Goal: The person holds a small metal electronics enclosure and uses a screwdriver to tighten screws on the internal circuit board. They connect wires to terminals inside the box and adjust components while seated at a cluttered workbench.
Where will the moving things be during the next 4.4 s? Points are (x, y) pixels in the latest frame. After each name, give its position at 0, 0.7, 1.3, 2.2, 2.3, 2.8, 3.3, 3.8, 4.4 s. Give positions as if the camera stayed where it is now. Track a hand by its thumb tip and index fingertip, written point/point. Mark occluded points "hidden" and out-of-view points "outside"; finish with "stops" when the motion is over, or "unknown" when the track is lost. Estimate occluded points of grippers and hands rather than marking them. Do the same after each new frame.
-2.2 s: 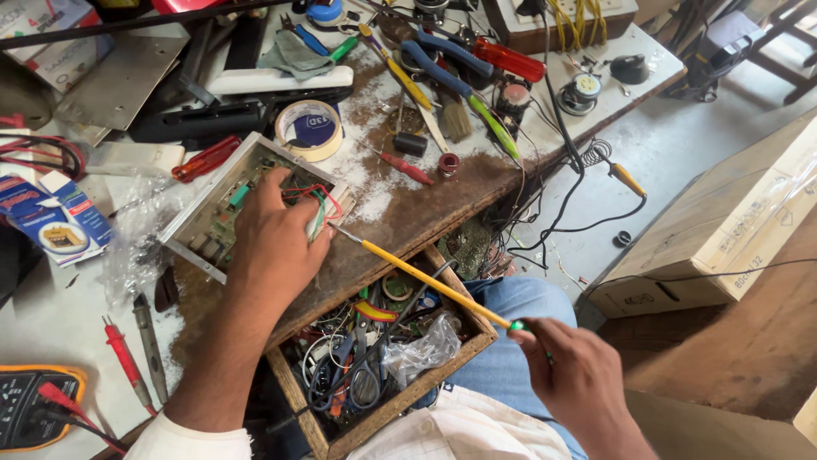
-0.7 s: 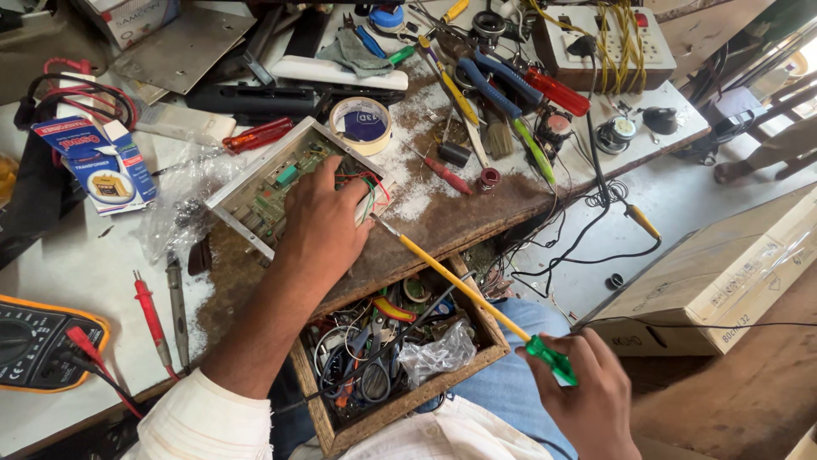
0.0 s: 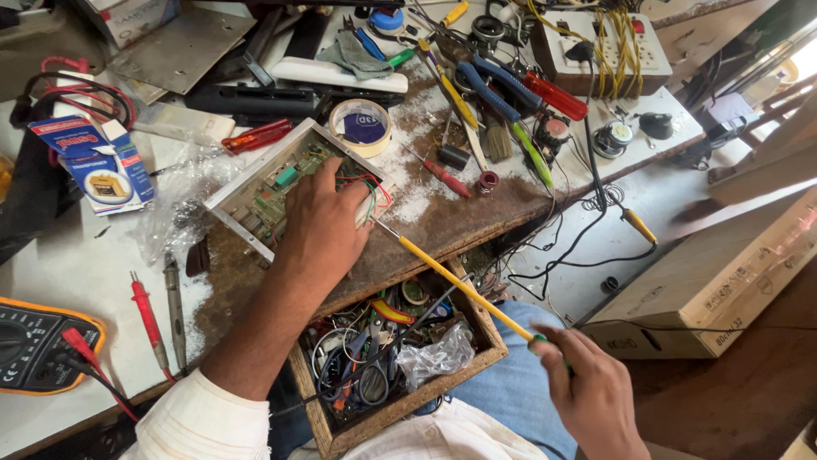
left hand: (369, 228)/(363, 190) (368, 224)/(363, 192) (348, 203)/(348, 195) (351, 199)/(347, 197) (353, 199)/(352, 193) (361, 197)/(362, 192) (363, 196)/(364, 192) (351, 177)/(353, 169) (362, 202)/(371, 199)
right hand: (530, 350)/(543, 332) (529, 347)/(547, 335) (535, 354)/(544, 338) (521, 350)/(542, 334) (523, 343)/(542, 333) (516, 344)/(535, 334) (529, 348)/(547, 339) (516, 358)/(534, 320) (528, 365)/(539, 337)

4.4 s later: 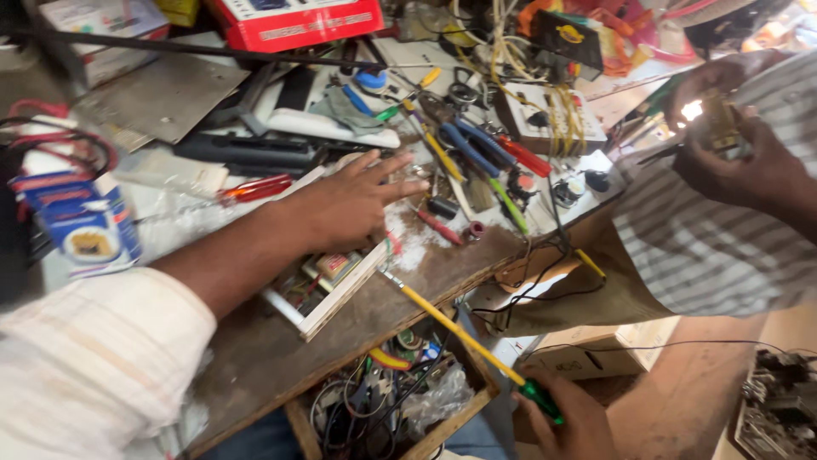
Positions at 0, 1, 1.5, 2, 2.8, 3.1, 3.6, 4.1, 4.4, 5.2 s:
long yellow screwdriver with green handle: (468, 341) (476, 347) (476, 350) (475, 354) (459, 360) (471, 349) (462, 354) (439, 364) (448, 355) (515, 310)
open metal enclosure with circuit board: (310, 254) (308, 259) (308, 261) (308, 258) (305, 260) (305, 261) (299, 267) (297, 259) stops
left hand: (365, 252)/(373, 249) (361, 259)/(364, 259) (359, 257)/(364, 255) (356, 255)/(361, 257) (355, 258)/(364, 261) (358, 253)/(375, 251) (364, 253)/(393, 228) (344, 253)/(347, 262) (341, 253)/(345, 258) (321, 191)/(316, 176)
right hand: (521, 399)/(529, 371) (508, 387)/(515, 371) (516, 389)/(521, 382) (506, 405)/(525, 385) (517, 413)/(494, 410) (527, 403)/(539, 383) (520, 415)/(530, 374) (501, 424)/(499, 444) (505, 425)/(519, 404) (545, 384)/(536, 369)

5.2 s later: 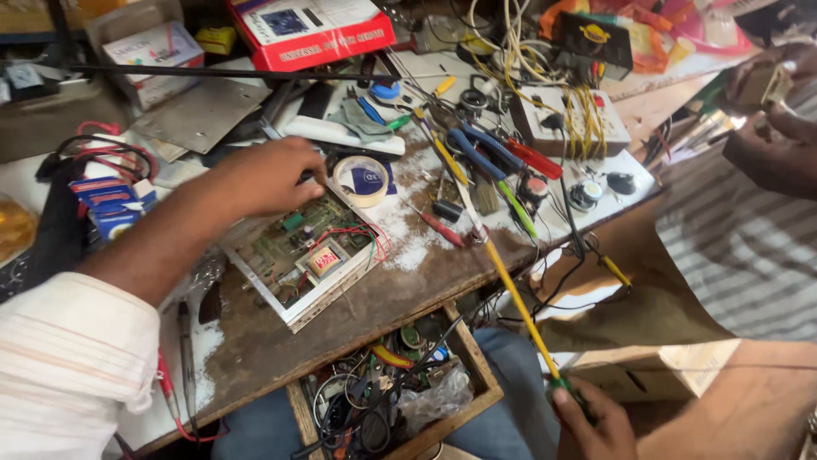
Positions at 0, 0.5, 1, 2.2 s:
long yellow screwdriver with green handle: (526, 316) (444, 250) (421, 216) (400, 182)
open metal enclosure with circuit board: (301, 253) (316, 243) (374, 266) (316, 232)
left hand: (324, 193)/(322, 180) (327, 199)/(305, 176) (368, 288)/(386, 257) (319, 279)/(278, 243)
right hand: (554, 393)/(547, 378) (484, 317)/(481, 285) (456, 276)/(456, 247) (414, 252)/(423, 221)

